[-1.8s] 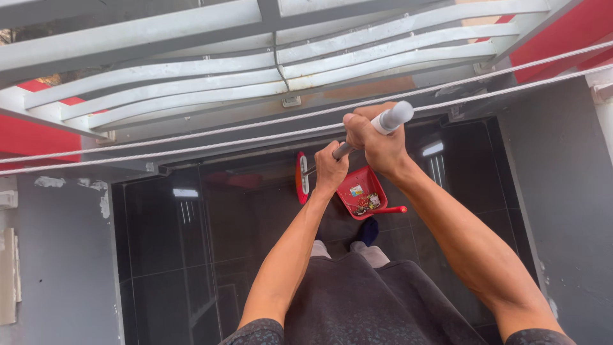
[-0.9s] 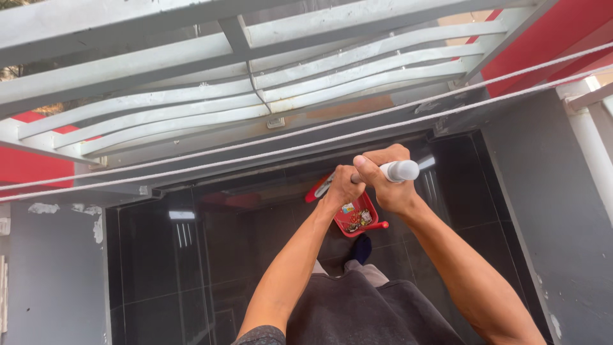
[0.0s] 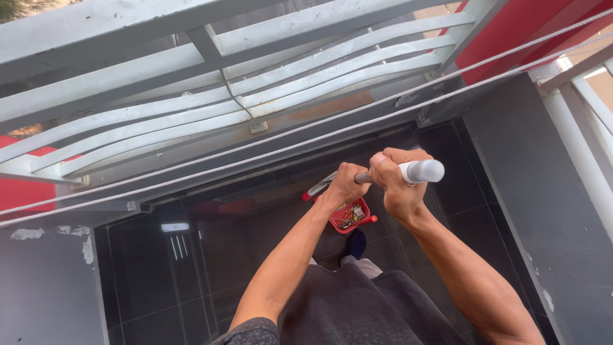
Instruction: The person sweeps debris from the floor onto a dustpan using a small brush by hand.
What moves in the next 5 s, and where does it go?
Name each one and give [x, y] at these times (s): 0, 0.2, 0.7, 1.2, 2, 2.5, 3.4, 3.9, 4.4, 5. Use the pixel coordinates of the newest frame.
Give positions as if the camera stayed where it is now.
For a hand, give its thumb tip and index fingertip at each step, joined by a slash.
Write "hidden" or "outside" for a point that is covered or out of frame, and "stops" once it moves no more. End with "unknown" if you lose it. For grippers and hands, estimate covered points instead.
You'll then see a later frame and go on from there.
red broom with long grey handle: [362, 177] [358, 173] [370, 175] [370, 190] [373, 197] [368, 187] [336, 171] [342, 185] [327, 206] [325, 220]
left hand: [367, 178]/[362, 184] [359, 172]/[354, 177] [376, 178]/[369, 182] [378, 192]/[370, 198] [377, 197]/[375, 203] [372, 187]/[371, 188] [338, 168]/[331, 178] [347, 176]/[339, 192] [325, 201]/[322, 204] [325, 221]/[320, 220]
right hand: [379, 160]/[386, 188] [377, 158]/[381, 185] [388, 154]/[400, 182] [387, 165]/[394, 197] [386, 178]/[398, 209] [375, 178]/[379, 197] [363, 180]/[368, 186] [371, 223]/[377, 216] [376, 221]/[382, 220] [392, 248]/[395, 248]

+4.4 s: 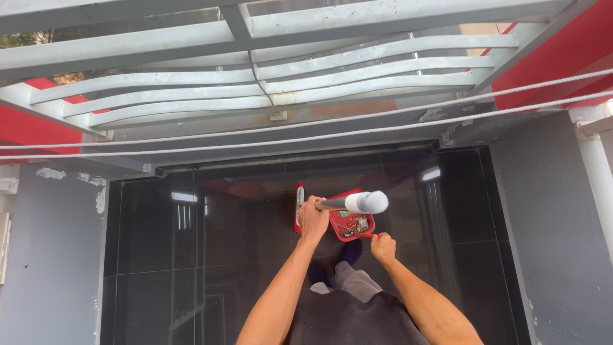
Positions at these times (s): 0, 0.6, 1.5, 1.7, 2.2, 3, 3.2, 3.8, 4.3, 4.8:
red broom with long grey handle: [326, 204] [320, 217] [331, 255] [332, 266] [338, 272] [348, 294] [366, 292] [393, 277] outside [409, 337]
red dustpan with upright handle: [351, 220] [347, 239] [365, 298] [364, 300] [368, 327] stops
left hand: [324, 199]/[321, 201] [319, 217]/[315, 216] [329, 253]/[325, 250] [329, 263]/[325, 260] [336, 274]/[330, 274] [348, 275]/[344, 264] [364, 270]/[360, 264] [389, 262]/[389, 246] [400, 330]/[395, 323] [405, 314]/[400, 305]
right hand: [373, 230]/[378, 230] [383, 260]/[386, 261] [387, 322]/[393, 322] [384, 329]/[390, 329] [388, 340]/[372, 292] [353, 315]/[366, 341] [382, 330]/outside [420, 322]/[414, 329] outside outside

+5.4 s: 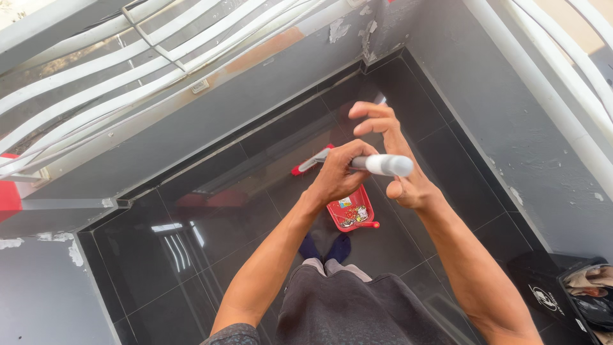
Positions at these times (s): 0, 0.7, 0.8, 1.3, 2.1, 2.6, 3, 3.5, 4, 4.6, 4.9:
red broom with long grey handle: [357, 163] [323, 186] [313, 190] [308, 178] [271, 207] [188, 273] [149, 317] outside outside outside outside
red dustpan with upright handle: [351, 209] [351, 209] [351, 209] [351, 209] [316, 204] [263, 240] [229, 274] [189, 316] [146, 343] outside outside
left hand: [372, 169]/[373, 161] [340, 212]/[330, 197] [335, 208]/[320, 198] [315, 189]/[307, 198] [274, 193]/[281, 192] [181, 256]/[193, 251] [145, 300]/[152, 301] outside outside outside outside
right hand: [398, 178]/[366, 145] [319, 188]/[324, 172] [324, 185]/[324, 161] [366, 222]/[374, 227] [357, 215]/[361, 217] [313, 223]/[319, 224] [280, 244]/[288, 244] [241, 264]/[250, 261] [200, 283]/[210, 278] [168, 309]/[180, 300] [154, 319]/[170, 312]

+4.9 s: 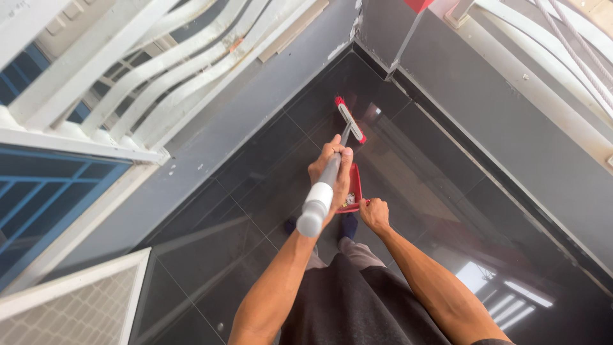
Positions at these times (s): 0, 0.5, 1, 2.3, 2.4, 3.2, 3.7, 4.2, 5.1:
red broom with long grey handle: [336, 160] [295, 144] [287, 129] [200, 84] [196, 85] [193, 91] [204, 93] [258, 158] [275, 235]
red dustpan with upright handle: [351, 189] [328, 176] [309, 169] [244, 155] [242, 156] [248, 158] [254, 152] stops
left hand: [349, 148]/[346, 153] [308, 137]/[308, 137] [299, 121]/[297, 123] [214, 84]/[221, 84] [210, 85]/[219, 83] [206, 93]/[208, 95] [213, 98]/[215, 102] [210, 113]/[224, 103] [222, 248]/[235, 242]
right hand: [362, 199]/[367, 208] [343, 196]/[345, 203] [318, 184]/[313, 190] [235, 163]/[238, 176] [229, 162]/[232, 174] [212, 157]/[218, 168] [244, 135]/[267, 129] [278, 173]/[278, 183] [296, 202]/[291, 210]

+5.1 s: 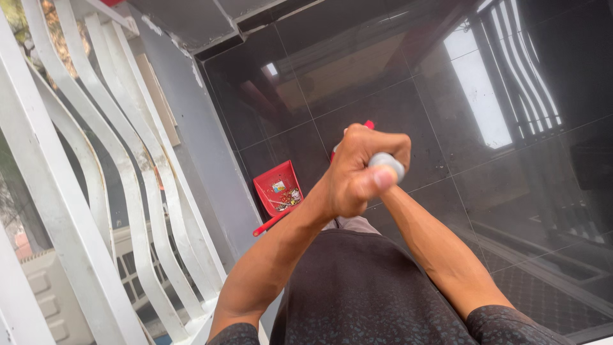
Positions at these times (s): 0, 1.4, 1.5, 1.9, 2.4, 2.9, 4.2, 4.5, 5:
red broom with long grey handle: [375, 160] [320, 91] [313, 82] [301, 112] [243, 32] [282, 33] outside outside [153, 2]
left hand: [393, 171]/[380, 179] [317, 55]/[328, 91] [262, 33]/[289, 72] [255, 40]/[264, 74] [164, 29]/[197, 63] outside/[229, 16] outside outside outside
right hand: [342, 143]/[348, 154] [333, 74]/[339, 94] [320, 96]/[329, 103] [285, 91]/[299, 91] [261, 68]/[269, 77] [293, 65]/[301, 60] [213, 31]/[226, 34] [222, 9]/outside [185, 40]/[192, 40]

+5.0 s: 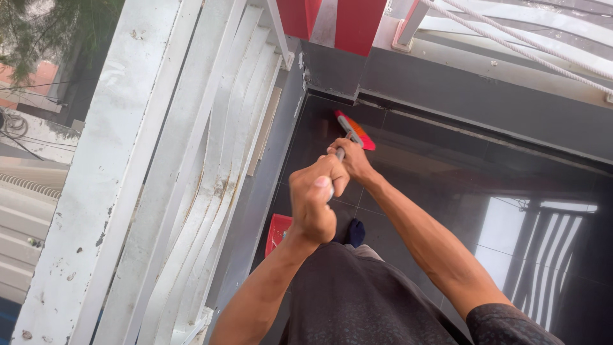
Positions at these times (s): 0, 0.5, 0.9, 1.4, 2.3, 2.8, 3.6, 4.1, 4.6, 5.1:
red broom with long grey handle: [341, 153] [356, 152] [362, 157] [364, 152] [374, 146] [357, 161] [388, 136] [405, 122] [406, 93] [384, 87]
left hand: [320, 177]/[329, 192] [338, 184]/[350, 189] [339, 190]/[355, 195] [353, 192]/[367, 193] [397, 180]/[389, 198] [375, 191]/[366, 214] [381, 186]/[359, 199] [409, 131]/[394, 154] [464, 98]/[437, 126] [450, 77]/[432, 109]
right hand: [328, 150]/[333, 149] [347, 140]/[352, 141] [353, 148]/[360, 151] [355, 142]/[359, 144] [364, 186]/[376, 181] [345, 193]/[352, 195] [360, 164]/[363, 172] [372, 162]/[378, 158] [393, 129]/[392, 139] [357, 134]/[376, 138]

